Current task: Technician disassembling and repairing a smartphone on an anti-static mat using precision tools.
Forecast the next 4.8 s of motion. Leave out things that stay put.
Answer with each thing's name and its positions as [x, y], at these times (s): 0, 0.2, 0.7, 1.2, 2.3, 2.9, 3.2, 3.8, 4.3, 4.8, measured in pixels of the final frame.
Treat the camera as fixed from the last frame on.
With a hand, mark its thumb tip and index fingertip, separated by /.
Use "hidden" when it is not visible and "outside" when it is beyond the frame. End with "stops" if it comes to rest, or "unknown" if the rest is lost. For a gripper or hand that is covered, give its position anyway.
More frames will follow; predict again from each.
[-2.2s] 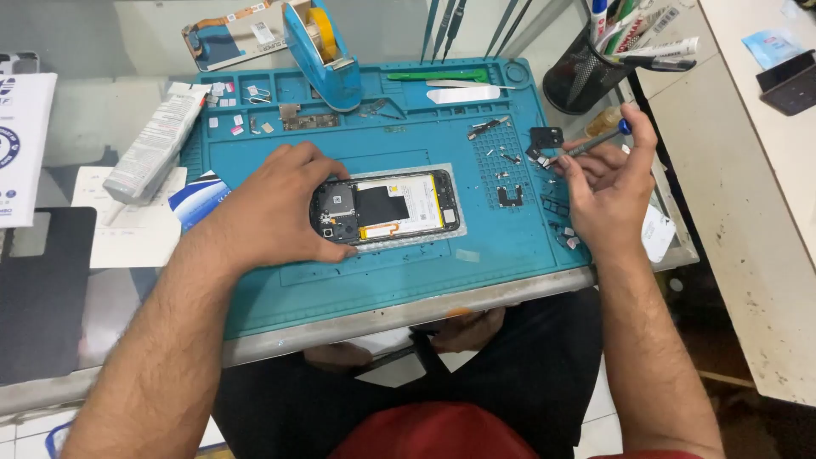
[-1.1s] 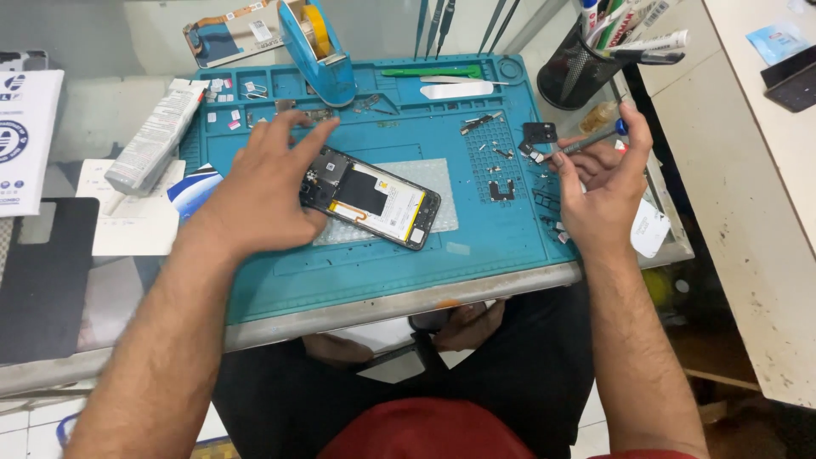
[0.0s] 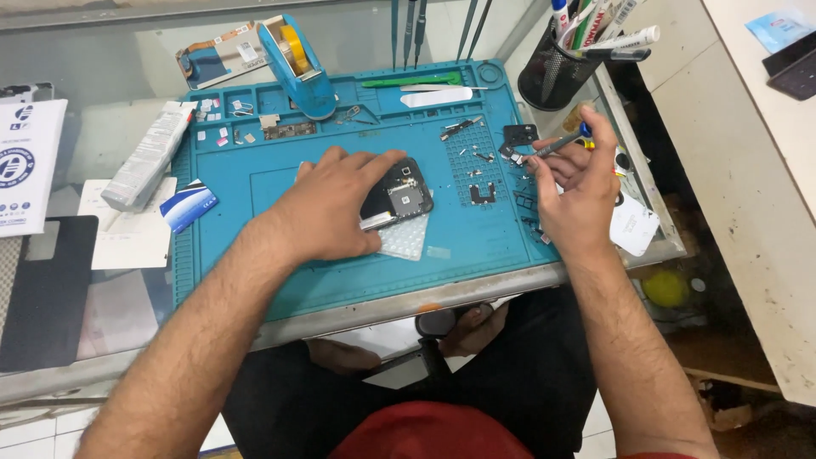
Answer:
opened smartphone: [367, 201] [361, 205] [359, 205] [357, 206] [349, 212] stops
blue-capped precision screwdriver: [556, 145] [554, 145] [553, 145] [550, 145] [547, 142] [548, 143] [563, 136] [460, 148] [333, 162] [330, 161]
bubble wrap sheet: [372, 223] [366, 224] [359, 223] [356, 221] [349, 227] stops
left hand: [370, 241]/[394, 155] [358, 249]/[376, 158] [358, 251]/[351, 174] [356, 249]/[346, 174] [348, 248]/[336, 178] [356, 245]/[338, 177] [365, 227]/[339, 180] [368, 185]/[373, 166] [331, 141]/[345, 170] [334, 139]/[340, 170]
right hand: [536, 162]/[587, 107] [534, 161]/[583, 107] [532, 163]/[585, 107] [531, 161]/[578, 105] [530, 159]/[574, 105] [526, 161]/[573, 104] [539, 152]/[612, 93] [446, 180]/[447, 157] [510, 156]/[506, 138] [515, 157]/[509, 139]

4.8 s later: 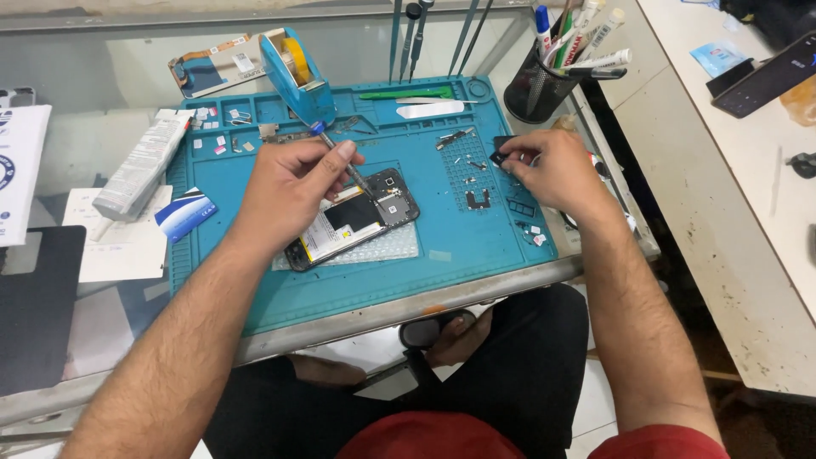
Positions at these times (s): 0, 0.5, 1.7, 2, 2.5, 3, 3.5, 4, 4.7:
blue-capped precision screwdriver: [347, 164] [350, 168] [581, 159] [582, 208] [554, 226] [552, 223] [556, 221] [560, 176] [542, 169]
left hand: [352, 143]/[355, 174] [350, 149]/[358, 175] [382, 181]/[387, 175] [376, 176]/[380, 175] [372, 170]/[375, 170] [370, 168]/[373, 171] [362, 164]/[365, 165] [360, 165]/[360, 165] [356, 161]/[357, 162]
right hand: [511, 164]/[505, 147] [516, 138]/[509, 127] [551, 168]/[550, 156] [549, 200]/[555, 191] [536, 214]/[531, 206] [535, 213]/[531, 204] [539, 211]/[534, 202] [535, 176]/[534, 170] [521, 170]/[519, 161]

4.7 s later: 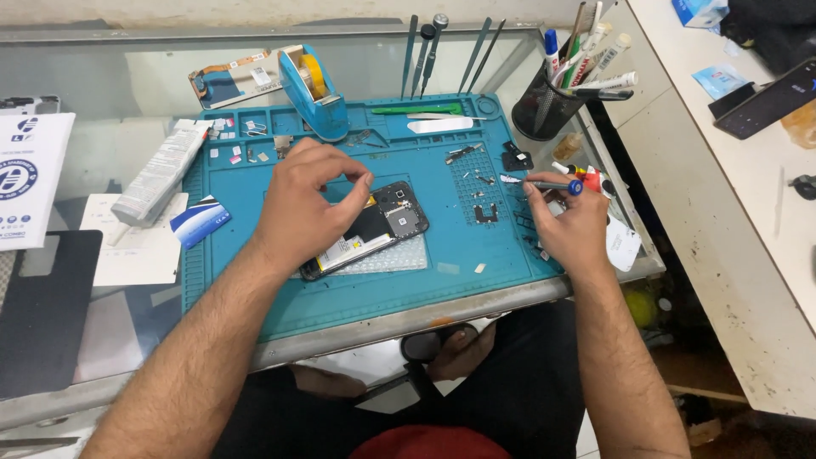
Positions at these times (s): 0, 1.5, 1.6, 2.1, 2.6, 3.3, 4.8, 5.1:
blue-capped precision screwdriver: [548, 185] [475, 210] [474, 213] [474, 216] [472, 219] [424, 203] [431, 219] [433, 218]
left hand: [368, 174]/[370, 175] [389, 253]/[386, 186] [387, 254]/[387, 187] [388, 252]/[386, 186] [386, 251]/[388, 187] [381, 254]/[386, 187] [379, 259]/[385, 184] [380, 264]/[379, 180]
right hand: [528, 186]/[526, 177] [447, 214]/[446, 207] [447, 219]/[446, 212] [444, 221]/[445, 215] [444, 223]/[444, 218] [424, 222]/[446, 146] [427, 227]/[431, 190] [428, 225]/[436, 187]

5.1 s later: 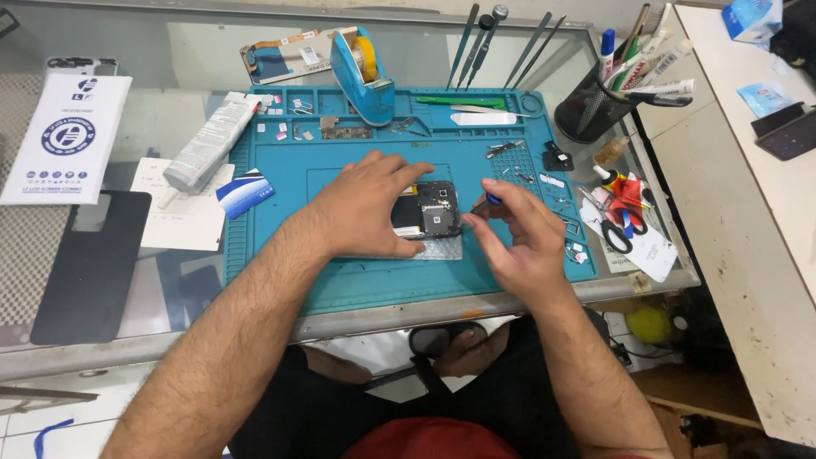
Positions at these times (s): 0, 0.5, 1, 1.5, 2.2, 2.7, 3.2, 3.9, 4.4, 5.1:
opened smartphone: [398, 212] [397, 211] [400, 208] [401, 218] [396, 185] [400, 181] [403, 213] [398, 219] stops
blue-capped precision screwdriver: [479, 209] [478, 207] [499, 206] [621, 160] [618, 164] [615, 165] [616, 163] [607, 164] stops
left hand: [419, 250]/[424, 168] [414, 247]/[409, 182] [419, 248]/[411, 181] [412, 258]/[419, 189] [411, 202]/[411, 156] [411, 195]/[413, 148] [414, 254]/[413, 186] [414, 260]/[410, 192] [417, 256]/[411, 188] [420, 252]/[411, 189]
right hand: [472, 216]/[487, 178] [469, 221]/[487, 176] [483, 224]/[522, 171] [594, 174]/[670, 128] [587, 180]/[659, 131] [585, 181]/[654, 132] [585, 180]/[655, 129] [578, 181]/[641, 130] stops

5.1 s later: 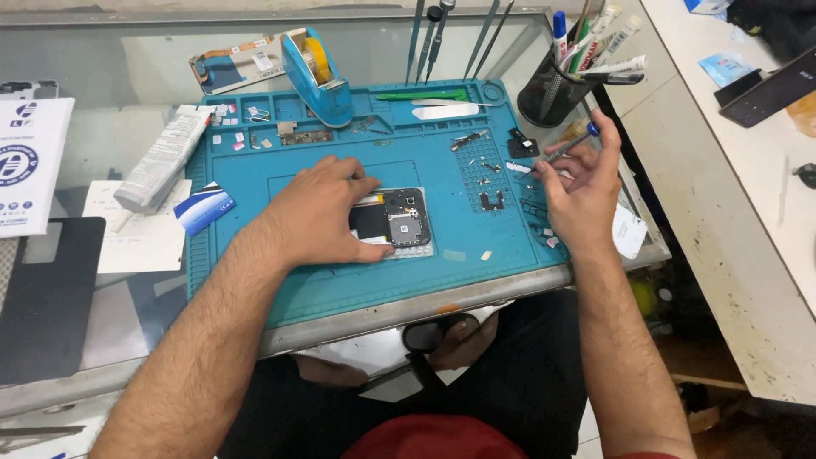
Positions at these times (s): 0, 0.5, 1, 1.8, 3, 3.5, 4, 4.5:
blue-capped precision screwdriver: [565, 148] [561, 148] [562, 145] [397, 159] [316, 113] [323, 115] stops
metal tweezers: [479, 38] [479, 38] [479, 38] [479, 38] [484, 34] [542, 62] [601, 165] [589, 164]
left hand: [387, 251]/[374, 188] [388, 251]/[375, 188] [389, 252]/[375, 188] [387, 186]/[400, 147] [327, 137]/[329, 130] [335, 137]/[333, 129] [334, 129]/[340, 128] [333, 131]/[339, 128]
right hand: [542, 167]/[596, 110] [538, 168]/[589, 111] [540, 164]/[591, 109] [388, 177]/[400, 117] [469, 48]/[477, 58] [517, 78]/[506, 74] [576, 168]/[572, 162] [558, 168]/[561, 160]

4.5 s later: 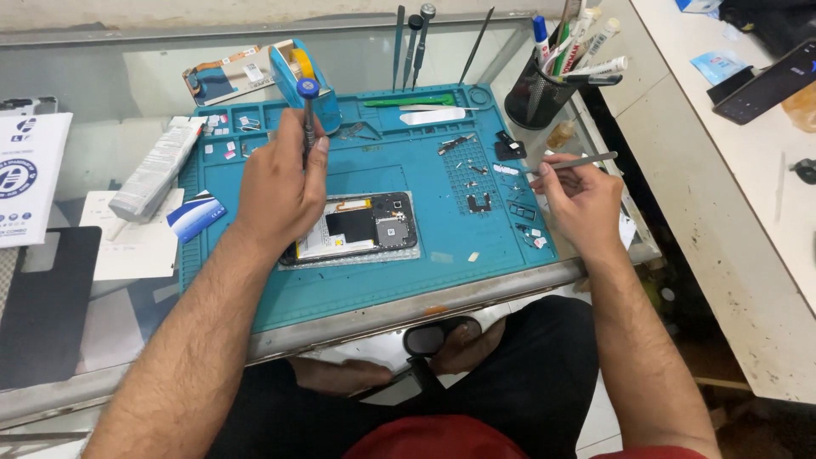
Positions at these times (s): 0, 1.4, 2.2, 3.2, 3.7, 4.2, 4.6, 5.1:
blue-capped precision screwdriver: [309, 124] [356, 146] [369, 178] [373, 187] [380, 208] [383, 208] [394, 211] [383, 209]
metal tweezers: [571, 163] [452, 265] [424, 274] [427, 273] [448, 268] [446, 220] [441, 216] [435, 211]
left hand: [315, 137]/[321, 134] [359, 161]/[373, 154] [382, 207]/[381, 192] [385, 218]/[380, 201] [391, 233]/[386, 215] [384, 232]/[401, 208] [384, 237]/[393, 223] [377, 241]/[388, 228]
right hand: [542, 168]/[544, 160] [416, 254]/[422, 248] [396, 262]/[400, 259] [396, 261]/[399, 258] [420, 254]/[426, 252] [398, 206]/[398, 152] [379, 201]/[387, 194] [387, 213]/[371, 187]

